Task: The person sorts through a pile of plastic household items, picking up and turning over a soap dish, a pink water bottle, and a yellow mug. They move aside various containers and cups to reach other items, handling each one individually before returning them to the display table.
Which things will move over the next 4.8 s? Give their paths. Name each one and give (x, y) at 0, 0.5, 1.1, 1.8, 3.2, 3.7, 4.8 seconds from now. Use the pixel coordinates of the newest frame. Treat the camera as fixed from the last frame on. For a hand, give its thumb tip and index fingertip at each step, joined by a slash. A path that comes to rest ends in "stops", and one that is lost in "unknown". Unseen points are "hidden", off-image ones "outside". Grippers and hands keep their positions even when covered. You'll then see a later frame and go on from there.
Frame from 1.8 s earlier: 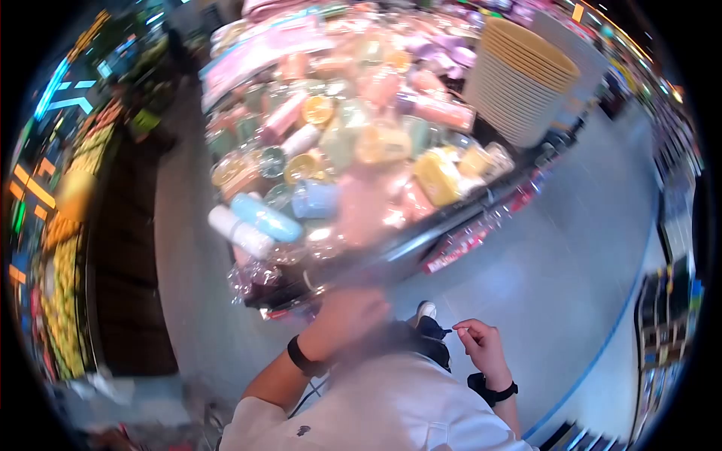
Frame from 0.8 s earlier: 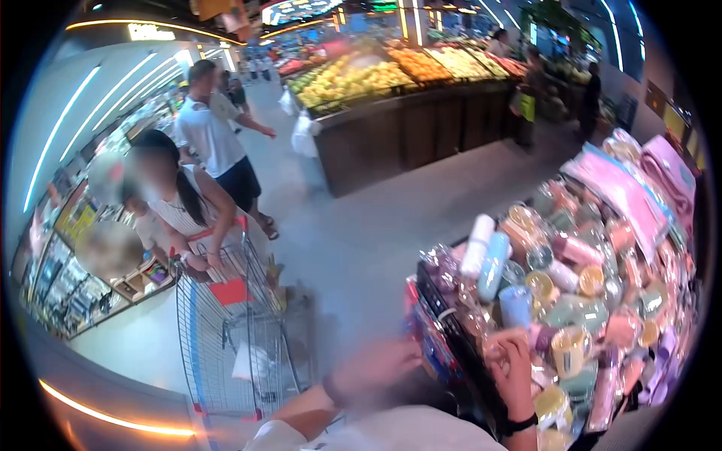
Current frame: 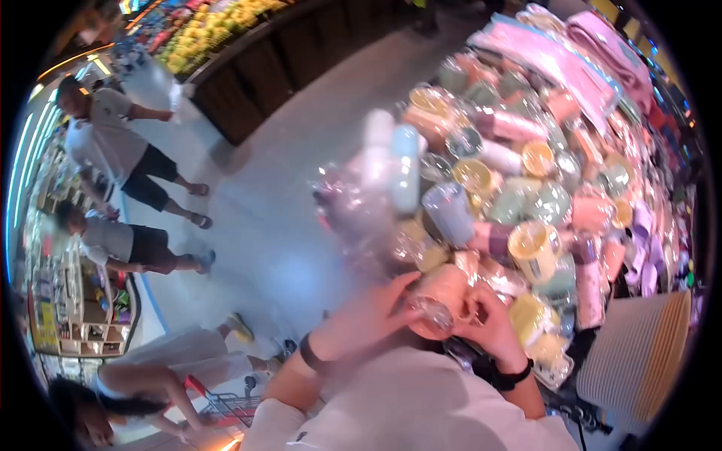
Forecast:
pink plastic cup in clear wrap: (438, 301) (453, 297) (448, 271) (446, 274) hidden hidden (468, 275)
yellow soap box with rabbit print: (528, 319) (528, 319) (528, 319) (528, 319) (528, 319) (528, 319) (539, 330)
left hand: (417, 313)/(410, 275) (427, 314)/(433, 277) (438, 272)/(445, 256) (431, 270)/(446, 252) (465, 284)/(476, 278) (501, 288)/(512, 291) (532, 339)/(556, 302)
right hand: (449, 332)/(472, 314) (462, 319)/(473, 297) (454, 279)/(458, 241) (457, 285)/(459, 249) (530, 326)/(532, 318) (567, 333)/(567, 327) (536, 356)/(562, 311)

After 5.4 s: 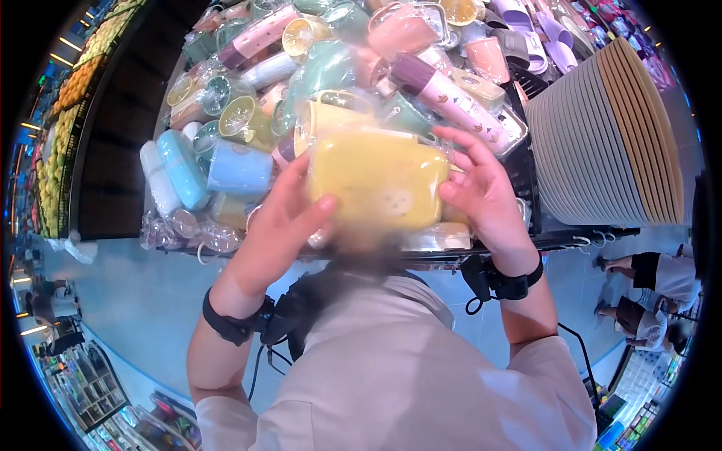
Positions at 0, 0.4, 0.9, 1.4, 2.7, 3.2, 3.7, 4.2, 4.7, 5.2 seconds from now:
yellow soap box with rabbit print: (378, 180) (380, 185) (379, 204) (374, 239) (391, 288) (433, 206) (430, 193) (437, 202) (445, 199) (445, 199)
pink bottle with purple cap: (451, 101) (451, 101) (451, 101) (451, 101) (451, 101) (451, 101) (451, 101) (451, 101) (460, 98) (512, 172)
left hand: (330, 195)/(321, 154) (334, 208)/(339, 171) (315, 247)/(310, 178) (298, 261)/(278, 238) (329, 295)/(340, 253) (404, 234)/(406, 187) (410, 207)/(404, 173) (425, 220)/(431, 181) (432, 95)/(389, 53) (484, 158)/(451, 120)
right hand: (440, 186)/(436, 132) (442, 182)/(433, 138) (451, 209)/(446, 133) (461, 269)/(461, 229) (434, 315)/(443, 260) (462, 232)/(469, 193) (460, 223)/(458, 174) (452, 231)/(448, 196) (540, 139)/(516, 120) (558, 215)/(579, 173)

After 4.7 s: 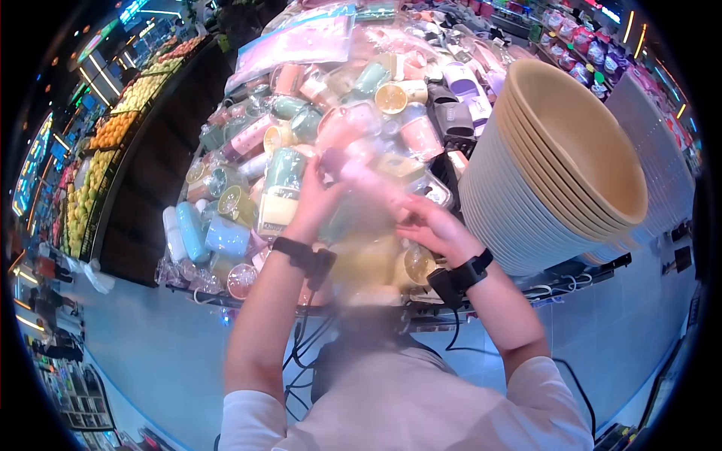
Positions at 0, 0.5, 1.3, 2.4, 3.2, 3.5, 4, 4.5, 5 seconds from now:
pink bottle with purple cap: (367, 180) (398, 231) (403, 320) (462, 250) (465, 239) (448, 194) (441, 193) (442, 186) (442, 186)
left hand: (344, 182)/(317, 154) (334, 221)/(325, 200) (363, 336)/(359, 295) (475, 279)/(475, 243) (436, 205)/(432, 195) (450, 231)/(457, 202) (442, 225)/(452, 203) (425, 222)/(442, 193) (430, 213)/(425, 187)
right hand: (389, 198)/(386, 188) (443, 260)/(463, 218) (449, 338)/(451, 305) (462, 303)/(468, 233) (462, 285)/(469, 256) (458, 249)/(456, 221) (452, 256)/(450, 228) (435, 253)/(435, 227) (439, 249)/(445, 205)

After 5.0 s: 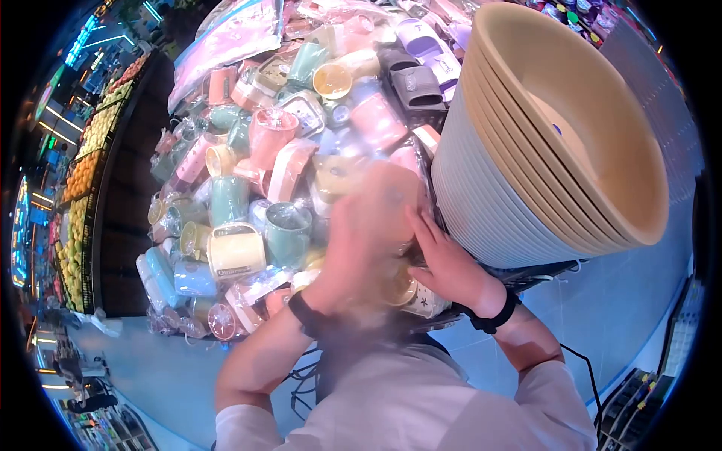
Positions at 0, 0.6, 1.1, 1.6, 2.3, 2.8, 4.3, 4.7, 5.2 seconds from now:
peach-orange soap dish: (393, 205) (363, 249) (279, 340) (138, 332) (169, 204) (179, 205) (147, 243) (147, 243) hidden
olive soap dish with white insert: (341, 176) (341, 176) (341, 176) (341, 176) hidden hidden (328, 174) (206, 259) (149, 187)
left hand: (391, 234)/(382, 197) (357, 293)/(337, 239) (287, 354)/(251, 304) (166, 340)/(142, 289) (186, 210)/(187, 174) (201, 214)/(201, 185) (230, 323)/(224, 283) (162, 289)/(158, 237) (117, 212)/(123, 193)
right hand: (412, 267)/(412, 213) (389, 278)/(410, 197) (318, 345)/(313, 277) (190, 320)/(174, 261) (193, 194)/(196, 187) (203, 210)/(205, 202) (327, 209)/(352, 157) (235, 326)/(223, 223) (134, 208)/(134, 155)

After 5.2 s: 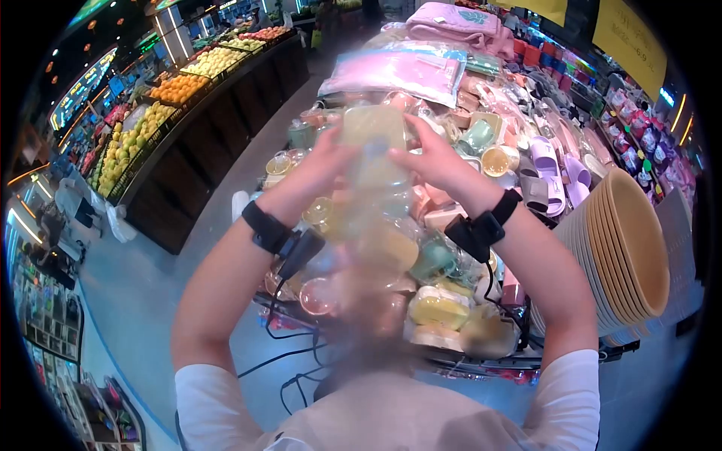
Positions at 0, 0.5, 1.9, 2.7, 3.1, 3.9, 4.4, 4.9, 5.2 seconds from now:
olive soap dish with white insert: (375, 147) (356, 174) (350, 174) (341, 173) stops
left hand: (360, 142)/(344, 130) (337, 162)/(341, 147) (335, 182)/(345, 161) (407, 415)/(414, 400) (415, 438)/(417, 422) (399, 365)/(402, 355) (428, 340)/(434, 332) (488, 350)/(492, 337) (501, 358)/(498, 351)
right hand: (389, 154)/(398, 116) (366, 185)/(368, 171) (349, 186)/(352, 180) (480, 413)/(475, 403) (486, 414)/(483, 406) (477, 388)/(475, 384) (505, 365)/(505, 359) (512, 350)/(517, 325) (510, 355)/(518, 327)

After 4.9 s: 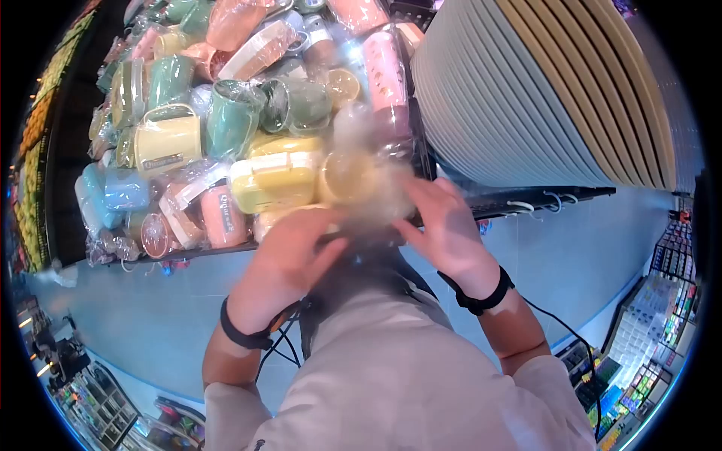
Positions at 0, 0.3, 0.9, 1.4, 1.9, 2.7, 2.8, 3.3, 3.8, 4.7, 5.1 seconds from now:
olive soap dish with white insert: (389, 194) (392, 190) (374, 175) (375, 168) (411, 178) (369, 188) (372, 192) (375, 187) (371, 190) (401, 183) (399, 198)
small yellow plastic cup: (345, 178) (345, 178) hidden hidden (350, 129) (355, 68) stops
left hand: (341, 242)/(344, 215) (390, 235)/(385, 223) (352, 207)/(358, 212) (361, 203)/(356, 161) (367, 152)/(370, 85) (354, 203)/(355, 159) (360, 200)/(361, 157) (349, 204)/(349, 158) (373, 206)/(363, 157) (418, 285)/(264, 129) (389, 295)/(233, 157)
right hand: (402, 222)/(395, 179) (402, 231)/(397, 184) (419, 212)/(407, 154) (387, 218)/(390, 128) (413, 218)/(438, 124) (398, 205)/(375, 161) (398, 209)/(375, 160) (393, 215)/(370, 172) (395, 223)/(357, 167) (438, 251)/(407, 117) (502, 246)/(477, 103)

